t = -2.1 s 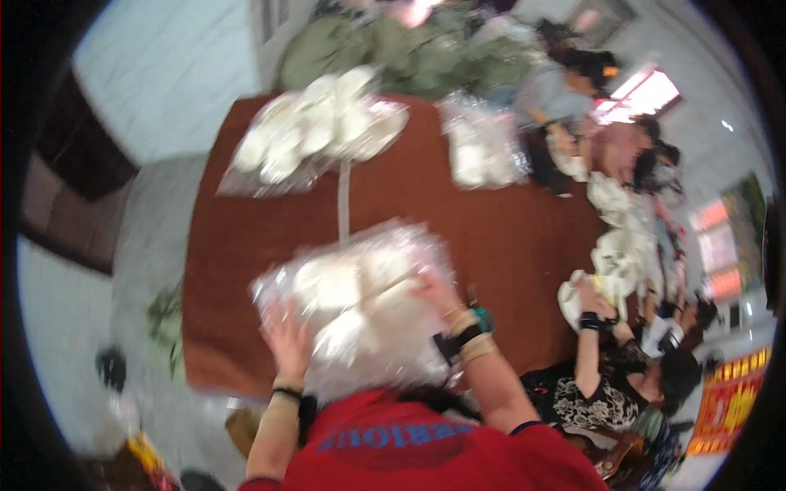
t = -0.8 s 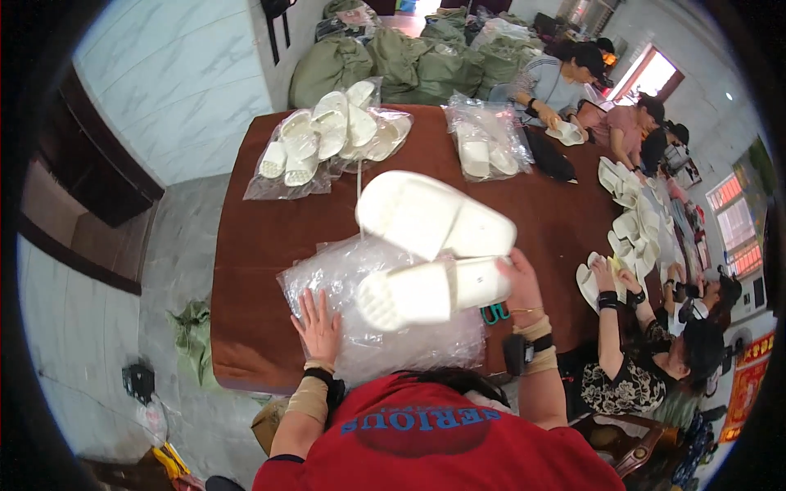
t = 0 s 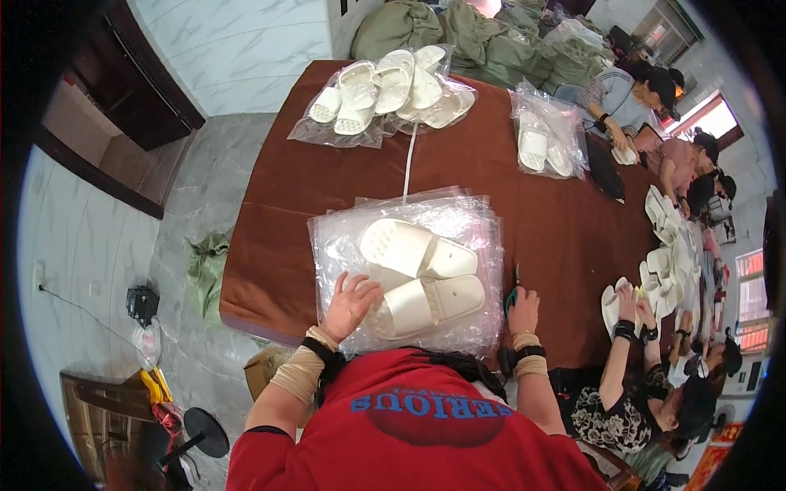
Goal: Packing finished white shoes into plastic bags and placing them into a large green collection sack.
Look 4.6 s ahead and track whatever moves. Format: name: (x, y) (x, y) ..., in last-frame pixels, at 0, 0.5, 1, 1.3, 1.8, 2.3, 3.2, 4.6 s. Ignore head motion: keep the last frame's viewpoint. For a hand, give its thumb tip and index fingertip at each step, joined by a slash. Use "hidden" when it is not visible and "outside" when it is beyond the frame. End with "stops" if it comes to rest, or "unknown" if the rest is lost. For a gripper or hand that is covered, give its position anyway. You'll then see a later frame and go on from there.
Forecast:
green-handled scissors: (512, 295) (527, 294) (415, 306) (410, 301) (515, 307) stops
pair of white slippers: (421, 277) (421, 277) (416, 272) (417, 271) (427, 274) (418, 276) (412, 256) (647, 164)
pair of white slippers: (425, 77) (425, 77) (425, 77) (425, 77) (425, 77) (425, 77) (425, 77) (438, 87)
clear plastic bag: (427, 76) (427, 76) (427, 76) (427, 76) (427, 76) (427, 76) (427, 76) (444, 88)
left hand: (365, 303)/(378, 289) (358, 290)/(358, 287) (365, 284)/(363, 280) (343, 287)/(342, 284) (231, 386)/(233, 385) (260, 378)/(248, 370) (372, 272)/(365, 242) (371, 288)/(364, 261)
right hand: (514, 307)/(521, 289) (525, 301)/(530, 284) (421, 316)/(418, 286) (421, 308)/(416, 285) (515, 290)/(519, 279) (427, 299)/(429, 298) (434, 294)/(428, 285) (478, 96)/(478, 96)

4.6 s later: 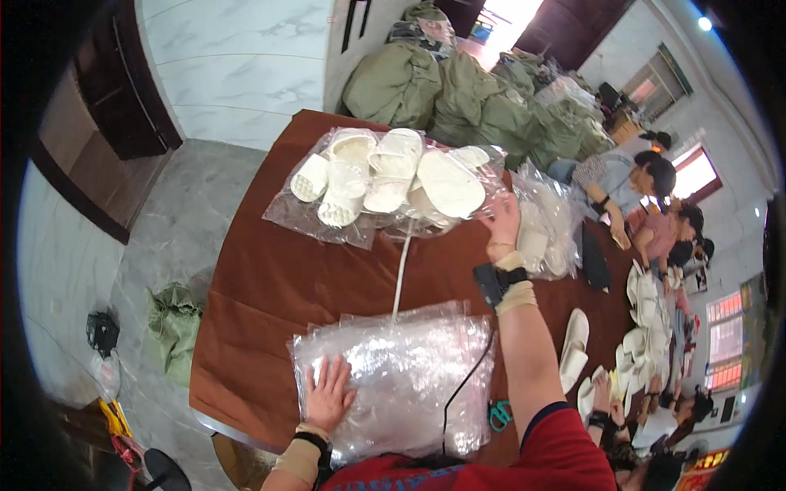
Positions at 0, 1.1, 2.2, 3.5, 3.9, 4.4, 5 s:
pair of white slippers: (452, 180) (451, 371) (436, 384) (439, 390) (515, 358) (458, 379) (557, 349)
clear plastic bag: (458, 182) (431, 370) (402, 384) hidden (393, 381) stops
left hand: (354, 394)/(347, 366) (347, 375)/(347, 351) (347, 378)/(345, 351) unknown
right hand: (495, 197)/(494, 196) (509, 371)/(511, 363) (486, 366)/(480, 359) (523, 396)/(520, 386) (551, 379)/(556, 372) (506, 390)/(505, 385) (533, 296)/(539, 286)

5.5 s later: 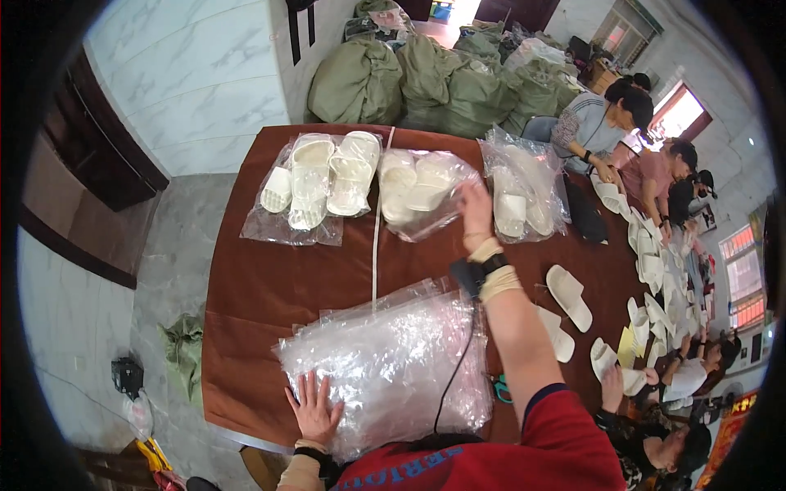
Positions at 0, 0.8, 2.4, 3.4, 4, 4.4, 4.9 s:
pair of white slippers: (420, 187) (390, 409) (361, 371) (365, 368) (373, 371) (373, 375) (420, 370)
clear plastic bag: (426, 193) (426, 386) (391, 369) (387, 369) (394, 376) (392, 381) (407, 369)
left hand: (341, 405)/(324, 379) (338, 392)/(327, 368) (328, 387)/(321, 363) (337, 387)/(324, 361) (334, 388)/(324, 363) (322, 388)/(312, 361) (329, 382)/(318, 360)
right hand: (465, 184)/(459, 186) (604, 317)/(582, 311) (415, 371)/(426, 360) (406, 385)/(417, 384) (423, 394)/(415, 375) (417, 387)/(419, 359) (468, 374)/(473, 350)

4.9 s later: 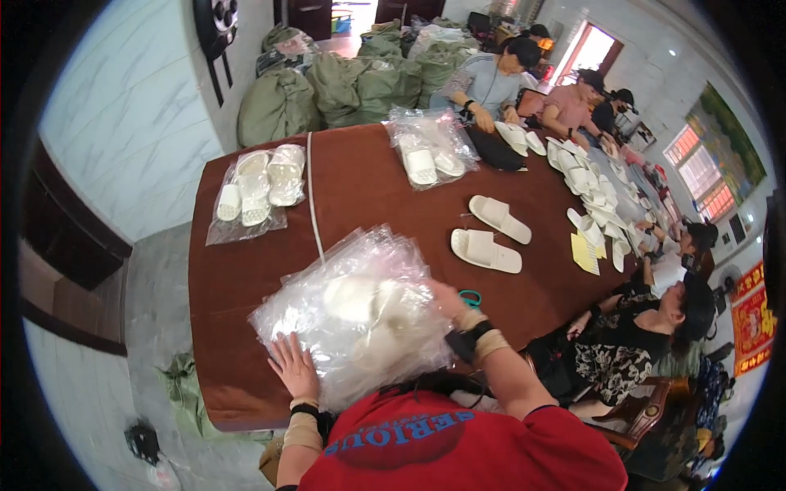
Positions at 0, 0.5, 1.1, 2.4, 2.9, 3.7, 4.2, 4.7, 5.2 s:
green-handled scissors: (469, 298) (469, 298) (469, 298) (452, 303) (455, 311) (379, 292) (387, 293) (388, 295) (430, 281)
pair of white slippers: (378, 317) (459, 220) (488, 229) (379, 298) stops
clear plastic bag: (362, 313) (347, 326) stops
left hand: (305, 354)/(290, 335) (305, 354)/(290, 335) (302, 358)/(287, 339) (290, 365)/(281, 344) (346, 310)/(339, 305) (346, 301)/(347, 302) (347, 305)/(348, 307) (344, 307)/(346, 309) (292, 360)/(295, 359)
right hand: (420, 303)/(415, 282) (497, 245)/(507, 222) (514, 250)/(520, 238) (456, 307)/(453, 292) (463, 317)/(462, 307) (390, 304)/(382, 275) (395, 304)/(388, 276) (395, 303)/(388, 275) (429, 288)/(430, 267)

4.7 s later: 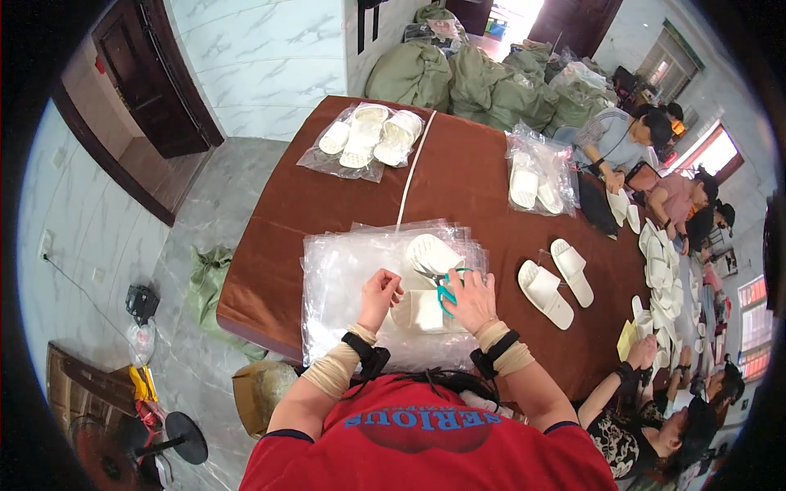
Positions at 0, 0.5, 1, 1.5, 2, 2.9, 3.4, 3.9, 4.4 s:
green-handled scissors: (443, 287) (486, 296) (502, 310) (516, 323) (516, 323) (516, 323) (516, 323) (516, 323) (505, 322)
pair of white slippers: (558, 284) (558, 284) (558, 284) (558, 284) (558, 284) (558, 284) (554, 264) (434, 296) (431, 302)
pair of white slippers: (431, 282) (431, 282) (437, 283) (451, 299) (464, 289) (591, 246) stops
left hand: (397, 278)/(398, 282) (324, 298)/(327, 299) (232, 400)/(225, 400) (398, 288)/(408, 264) (405, 294)/(412, 267) (396, 295)/(395, 264) (396, 290)/(405, 267) (367, 278)/(374, 268) (423, 317)/(424, 313)
right hand: (445, 299)/(452, 271) (482, 303)/(492, 284) (457, 305)/(457, 308) (459, 324)/(464, 326) (492, 324)/(491, 314) (569, 279)/(572, 278) (577, 255)/(577, 261) (461, 297)/(464, 295) (502, 324)/(508, 312)

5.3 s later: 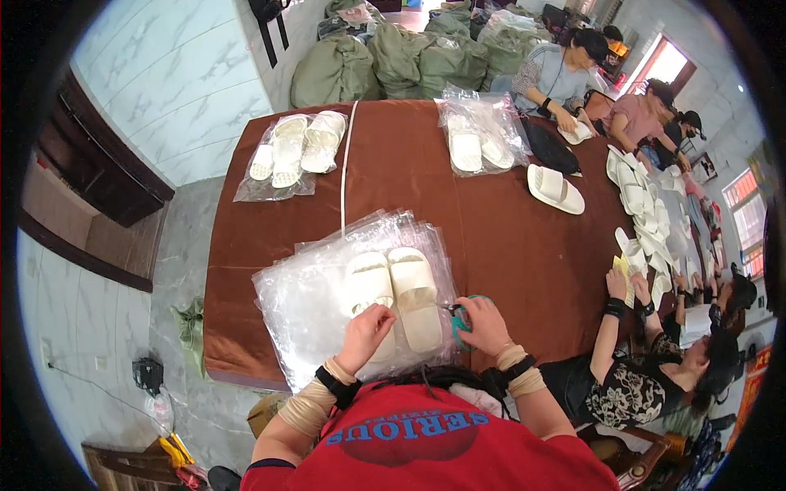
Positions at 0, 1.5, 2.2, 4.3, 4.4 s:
green-handled scissors: (461, 322) (509, 315) (509, 315) (485, 312) (489, 312)
pair of white slippers: (395, 301) (399, 300) (427, 312) (416, 299) (416, 299)
left hand: (393, 321)/(390, 318) (256, 402)/(256, 401) (395, 326)/(396, 323) (272, 336)/(285, 340) (252, 346)/(265, 350)
right hand: (461, 326)/(462, 298) (449, 304)/(447, 301) (467, 313)/(466, 303) (492, 305)/(493, 295) (498, 304)/(496, 298)

